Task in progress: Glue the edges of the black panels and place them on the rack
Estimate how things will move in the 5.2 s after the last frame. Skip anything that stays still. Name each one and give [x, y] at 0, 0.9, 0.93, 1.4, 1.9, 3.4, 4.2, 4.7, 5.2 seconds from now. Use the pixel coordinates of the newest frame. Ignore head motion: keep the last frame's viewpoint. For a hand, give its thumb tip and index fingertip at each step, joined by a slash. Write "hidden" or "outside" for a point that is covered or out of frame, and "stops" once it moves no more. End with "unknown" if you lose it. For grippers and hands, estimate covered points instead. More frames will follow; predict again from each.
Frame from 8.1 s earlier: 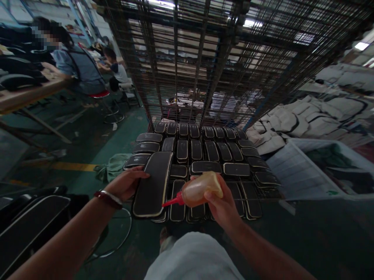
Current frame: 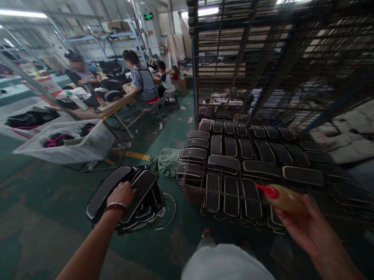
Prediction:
glue squeeze bottle with red nozzle: [285, 199] [282, 192] [282, 190] [315, 173] outside outside [370, 161] [351, 174] [343, 196]
black panel with white edging: [108, 191] [135, 192] [140, 191] [205, 193] [260, 210] [265, 218] [259, 201] [253, 200] [249, 198]
left hand: [134, 188]/[130, 190] [131, 189]/[127, 180] [136, 189]/[132, 178] [205, 188]/[200, 178] [262, 196]/[251, 191] [264, 197]/[257, 195] [263, 190]/[244, 180] [257, 188]/[241, 177] [246, 183]/[241, 176]
right hand: [295, 195]/[287, 191] [299, 188]/[289, 185] [299, 187]/[289, 184] [329, 180]/[320, 157] outside outside/[369, 145] outside/[372, 152] outside/[351, 162] [364, 206]/[342, 175]

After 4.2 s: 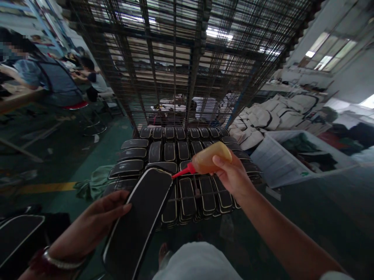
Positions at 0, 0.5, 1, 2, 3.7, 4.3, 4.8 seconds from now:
glue squeeze bottle with red nozzle: [209, 159] [202, 171] [195, 192] [198, 188] [164, 202] [178, 211] [209, 166]
black panel with white edging: [139, 220] [141, 219] [141, 218] [138, 198] [148, 188] [152, 210] [145, 214]
left hand: [137, 208]/[136, 198] [142, 205]/[137, 194] [140, 200]/[136, 193] [126, 201]/[128, 189] [160, 204]/[159, 193] [142, 186]/[149, 187] [144, 209]/[158, 189]
right hand: [213, 157]/[215, 151] [205, 170]/[207, 160] [200, 197]/[201, 172] [201, 196]/[209, 171] [176, 193]/[169, 190] [187, 201]/[175, 196] [217, 162]/[210, 161]

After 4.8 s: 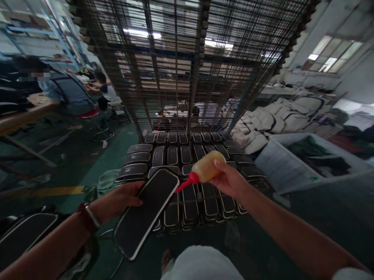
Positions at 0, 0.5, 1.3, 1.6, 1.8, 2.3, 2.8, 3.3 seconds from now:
glue squeeze bottle with red nozzle: [206, 167] [206, 162] [200, 169] [194, 177] [191, 182] [187, 195] [187, 193] [180, 170]
black panel with white edging: [147, 212] [145, 215] [148, 206] [148, 204] [147, 205] [143, 202] [138, 195] [157, 205]
left hand: [147, 206]/[160, 189] [141, 209]/[157, 195] [148, 196]/[157, 186] [149, 193]/[156, 183] [149, 193]/[155, 182] [144, 192]/[149, 184] [135, 190]/[135, 183] [150, 200]/[151, 191]
right hand: [214, 163]/[208, 163] [210, 160]/[208, 154] [203, 166]/[205, 163] [197, 175]/[199, 169] [193, 181]/[196, 174] [188, 202]/[191, 180] [187, 198]/[191, 183] [179, 170]/[186, 163]

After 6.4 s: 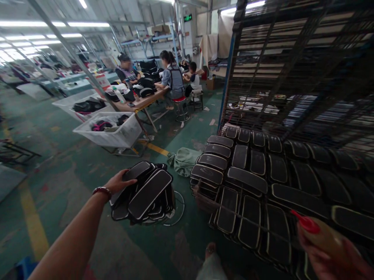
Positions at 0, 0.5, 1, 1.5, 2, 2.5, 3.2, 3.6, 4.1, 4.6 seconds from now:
glue squeeze bottle with red nozzle: hidden [311, 229] [341, 203] outside outside outside outside outside outside outside
black panel with white edging: [129, 179] [159, 188] [211, 205] [289, 235] [295, 247] [285, 242] [295, 239] [285, 235] [273, 223] hidden

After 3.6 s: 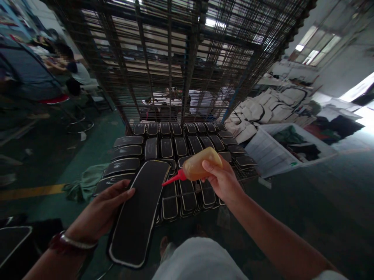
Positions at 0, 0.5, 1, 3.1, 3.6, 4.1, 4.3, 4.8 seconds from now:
glue squeeze bottle with red nozzle: [200, 165] [188, 181] [182, 194] [151, 201] [164, 213] [183, 197] [199, 169] [199, 170]
black panel with white edging: [140, 212] [136, 208] hidden [145, 178] [143, 201] [128, 209] [124, 218] [122, 217]
left hand: [142, 196]/[136, 184] [136, 189]/[132, 182] unknown
right hand: [203, 162]/[205, 158] [191, 183]/[194, 169] [186, 201]/[186, 172] [163, 196]/[159, 190] [173, 202]/[164, 195] [190, 188]/[182, 180] [204, 171]/[202, 153] [203, 172]/[205, 155]

